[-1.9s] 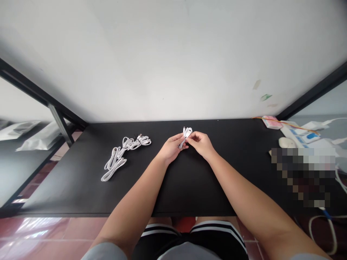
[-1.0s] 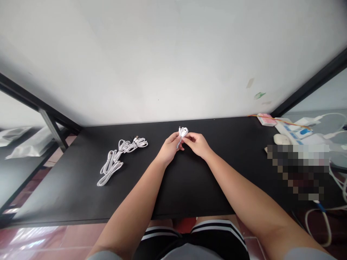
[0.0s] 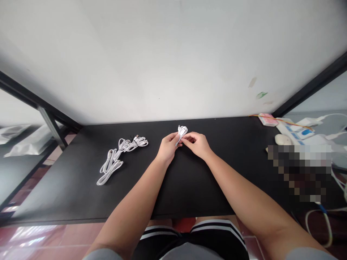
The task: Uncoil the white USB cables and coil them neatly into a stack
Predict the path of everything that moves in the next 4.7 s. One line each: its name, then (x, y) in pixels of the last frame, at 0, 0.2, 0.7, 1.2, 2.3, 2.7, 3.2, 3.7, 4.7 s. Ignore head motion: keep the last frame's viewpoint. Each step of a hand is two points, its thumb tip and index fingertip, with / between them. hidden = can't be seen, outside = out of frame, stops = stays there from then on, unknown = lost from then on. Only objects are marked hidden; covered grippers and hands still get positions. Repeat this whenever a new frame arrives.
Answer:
white USB cable: (181, 136) (182, 135) (182, 136) (182, 136) (183, 135) (183, 136) (180, 141) (177, 150) (197, 149)
left hand: (182, 134)/(183, 134) (183, 135)/(184, 133) (183, 140)/(187, 133) (182, 140)/(187, 133) (183, 136)/(183, 133) (183, 137)/(184, 134) (183, 141)/(183, 139) (182, 148)/(185, 143) (190, 140)/(189, 145)
right hand: (182, 140)/(181, 139) (183, 137)/(183, 139) (184, 137)/(184, 139) (183, 137)/(183, 140) (184, 140)/(183, 140) (185, 140)/(183, 143) (182, 143)/(183, 146) (184, 148)/(187, 153) (201, 150)/(200, 150)

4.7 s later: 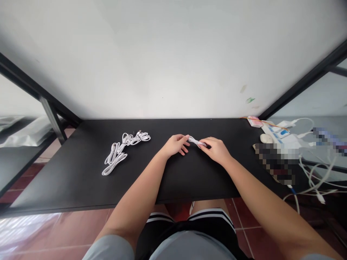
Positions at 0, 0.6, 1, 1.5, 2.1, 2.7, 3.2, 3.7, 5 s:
white USB cable: (197, 142) (233, 132) stops
white USB cable: (114, 165) (114, 165) (114, 165) (114, 165) (117, 164) (172, 141) (182, 134) stops
left hand: (190, 135)/(189, 141) (188, 137)/(187, 140) (187, 138)/(187, 140) (143, 148)/(142, 147) (117, 168)/(113, 166) (172, 142)/(169, 138) (180, 133)/(178, 134) (185, 136)/(181, 133) (184, 137)/(182, 136)
right hand: (200, 144)/(198, 145) (233, 135)/(235, 135) (211, 129)/(213, 126) (190, 134)/(190, 134) (189, 133)/(188, 134) (187, 133)/(186, 129) (185, 134)/(182, 134) (186, 134)/(183, 135) (186, 136)/(184, 136)

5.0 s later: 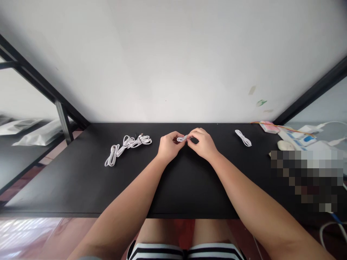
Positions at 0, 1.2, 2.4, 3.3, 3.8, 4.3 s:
left hand: (187, 140)/(185, 139) (186, 138)/(179, 139) (179, 133)/(178, 135) (184, 135)/(183, 132) (164, 124)/(162, 125) (170, 131)/(175, 130)
right hand: (189, 140)/(186, 140) (187, 141)/(187, 141) (188, 141)/(188, 142) (191, 131)/(191, 134) (222, 120)/(219, 122) (193, 132)/(192, 133)

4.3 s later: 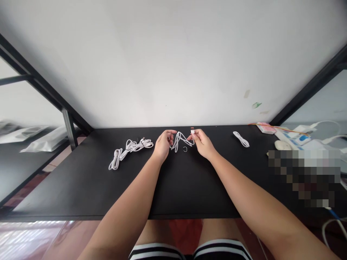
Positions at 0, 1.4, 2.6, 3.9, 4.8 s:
white USB cable: (181, 140) (183, 143) (183, 141) (184, 133) (185, 143)
left hand: (171, 134)/(176, 133) (175, 130)/(178, 133) (180, 134)/(177, 132) (179, 134)/(179, 132) (173, 141)/(168, 137)
right hand: (193, 134)/(191, 136) (195, 131)/(191, 134) (191, 135)/(189, 133) (195, 134)/(190, 130) (203, 129)/(199, 131)

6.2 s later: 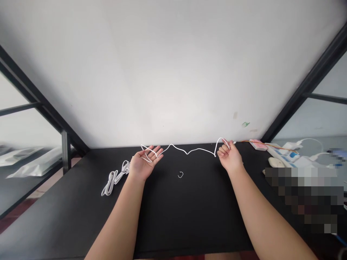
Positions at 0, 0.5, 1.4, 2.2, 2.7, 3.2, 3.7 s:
white USB cable: (187, 152) (184, 159) (182, 164) (181, 162) stops
left hand: (148, 152)/(152, 147) (151, 148)/(150, 157) (165, 152)/(163, 161) (167, 155)/(171, 154) (169, 155)/(182, 155) (180, 160)/(178, 154) (177, 158)/(178, 154)
right hand: (229, 138)/(223, 141) (212, 142)/(216, 152) (201, 147)/(201, 154) (198, 146)/(199, 151) (194, 150)/(193, 153) (193, 152)/(189, 151) (195, 153)/(189, 151)

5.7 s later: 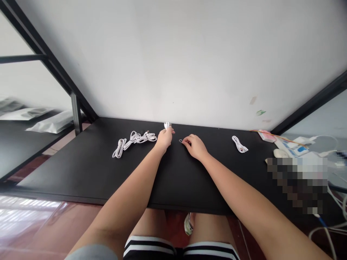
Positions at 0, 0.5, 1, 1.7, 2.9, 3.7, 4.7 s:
white USB cable: (168, 128) (178, 132) (188, 135) (188, 135) (184, 135) stops
left hand: (175, 128)/(174, 132) (180, 136)/(180, 139) (185, 139)/(185, 144) (185, 135)/(185, 144) (183, 133)/(183, 140) (184, 133)/(181, 143) (185, 132)/(184, 142)

